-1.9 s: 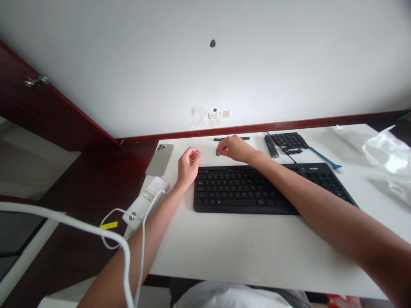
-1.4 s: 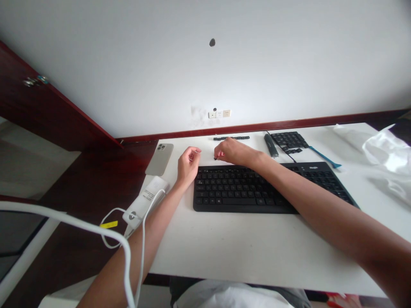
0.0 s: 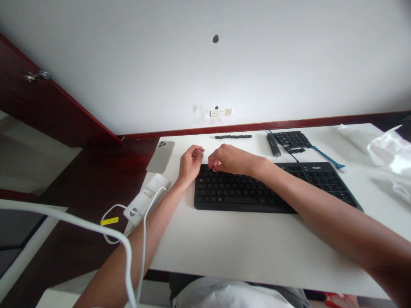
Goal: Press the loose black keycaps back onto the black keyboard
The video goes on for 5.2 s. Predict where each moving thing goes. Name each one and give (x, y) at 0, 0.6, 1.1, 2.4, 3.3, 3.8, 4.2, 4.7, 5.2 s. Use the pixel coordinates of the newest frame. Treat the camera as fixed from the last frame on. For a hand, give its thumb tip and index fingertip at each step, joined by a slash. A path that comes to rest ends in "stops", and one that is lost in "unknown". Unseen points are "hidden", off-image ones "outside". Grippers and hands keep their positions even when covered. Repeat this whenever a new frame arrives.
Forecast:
right hand: (217, 167)/(212, 171) (215, 167)/(211, 169) (212, 169)/(212, 171) (211, 168)/(214, 170) (212, 168)/(210, 168) (206, 165)/(221, 168) (204, 169)/(211, 168) (208, 171)/(209, 168) (218, 159)/(207, 162)

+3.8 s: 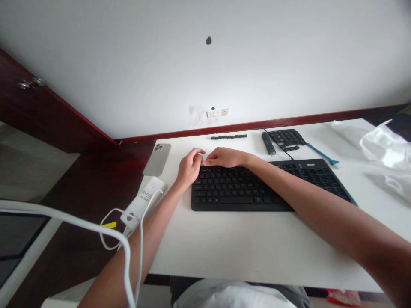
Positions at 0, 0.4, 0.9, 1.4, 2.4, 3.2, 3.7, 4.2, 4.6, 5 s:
black keycap: (213, 138) (213, 138) (213, 138) (213, 138) (213, 138) (211, 139) (224, 151) (223, 154) (222, 154) (212, 168)
left hand: (199, 156)/(205, 155) (199, 153)/(204, 154) (197, 151)/(202, 153) (192, 148)/(199, 152) (193, 150)/(199, 153) (193, 150)/(198, 153) (194, 151)/(199, 153) (196, 153)/(199, 153) stops
right hand: (202, 166)/(217, 168) (200, 170)/(207, 169) (204, 172)/(205, 169) (213, 160)/(203, 163) (223, 134)/(219, 128) (212, 140)/(211, 139) (225, 153)/(223, 152) (223, 156)/(219, 151) (223, 155)/(219, 154) (215, 170)/(211, 168)

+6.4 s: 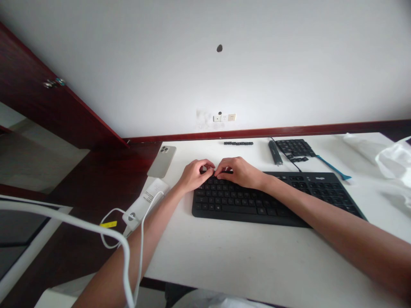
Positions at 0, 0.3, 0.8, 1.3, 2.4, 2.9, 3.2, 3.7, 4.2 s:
black keycap: (215, 175) (217, 175) (215, 173) (215, 171) (234, 162) stops
left hand: (212, 170)/(215, 169) (215, 174)/(216, 173) (216, 174)/(216, 174) (217, 175)/(213, 173) (230, 191)/(222, 176) (227, 186)/(220, 177) (222, 183)/(220, 178) (221, 181)/(221, 177) (219, 180)/(221, 179)

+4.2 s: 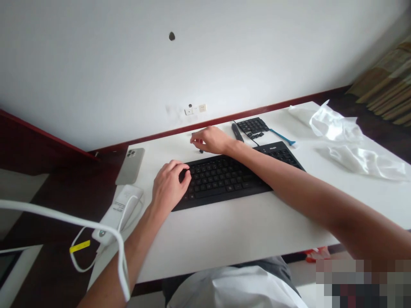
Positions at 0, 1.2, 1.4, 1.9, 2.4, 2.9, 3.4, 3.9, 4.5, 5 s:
black keycap: (201, 151) (199, 151) (199, 152) (198, 154) (192, 164) stops
left hand: (188, 171)/(190, 169) (183, 171)/(190, 169) (183, 170)/(189, 169) (174, 162)/(180, 161) (177, 163)/(182, 162) (177, 164)/(183, 163) (177, 164)/(183, 163) (177, 164)/(183, 163) (186, 166)/(188, 165) (188, 166)/(189, 166)
right hand: (196, 141)/(192, 143) (200, 153)/(197, 155) (204, 151)/(197, 155) (202, 155)/(198, 156) (195, 164)/(192, 165) (195, 166)/(190, 169) (195, 166)/(191, 170) (194, 165)/(191, 169) stops

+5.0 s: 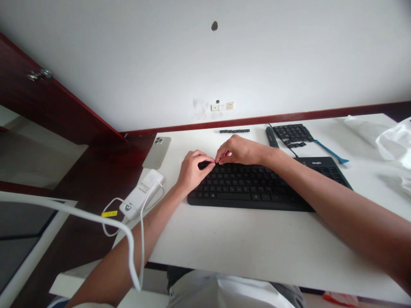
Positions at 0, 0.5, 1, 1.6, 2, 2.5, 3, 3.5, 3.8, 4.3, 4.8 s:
right hand: (221, 162)/(216, 164) (224, 163)/(216, 165) (223, 162)/(218, 165) (222, 163)/(217, 165) (222, 163)/(216, 166) (223, 163)/(217, 167) (216, 160)/(219, 159) (214, 164)/(220, 165) stops

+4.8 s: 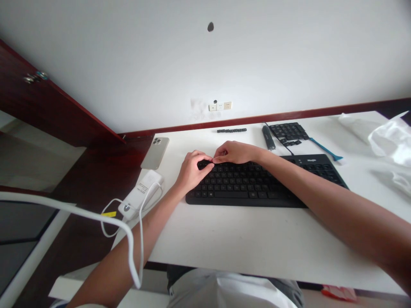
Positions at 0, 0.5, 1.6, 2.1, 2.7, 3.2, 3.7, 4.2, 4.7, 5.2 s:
left hand: (211, 164)/(213, 162) (211, 163)/(213, 163) (212, 164)/(216, 158) (216, 166)/(216, 160) (205, 159)/(211, 157) (206, 161)/(210, 154) (200, 155)/(203, 151) (196, 155)/(200, 152) stops
right hand: (213, 163)/(218, 164) (212, 163)/(218, 164) (214, 164)/(218, 164) (214, 163)/(218, 163) (211, 160)/(220, 164) (210, 166)/(216, 162) (208, 162)/(215, 163) (225, 133)/(221, 126) (221, 132)/(217, 125) (219, 133)/(215, 127)

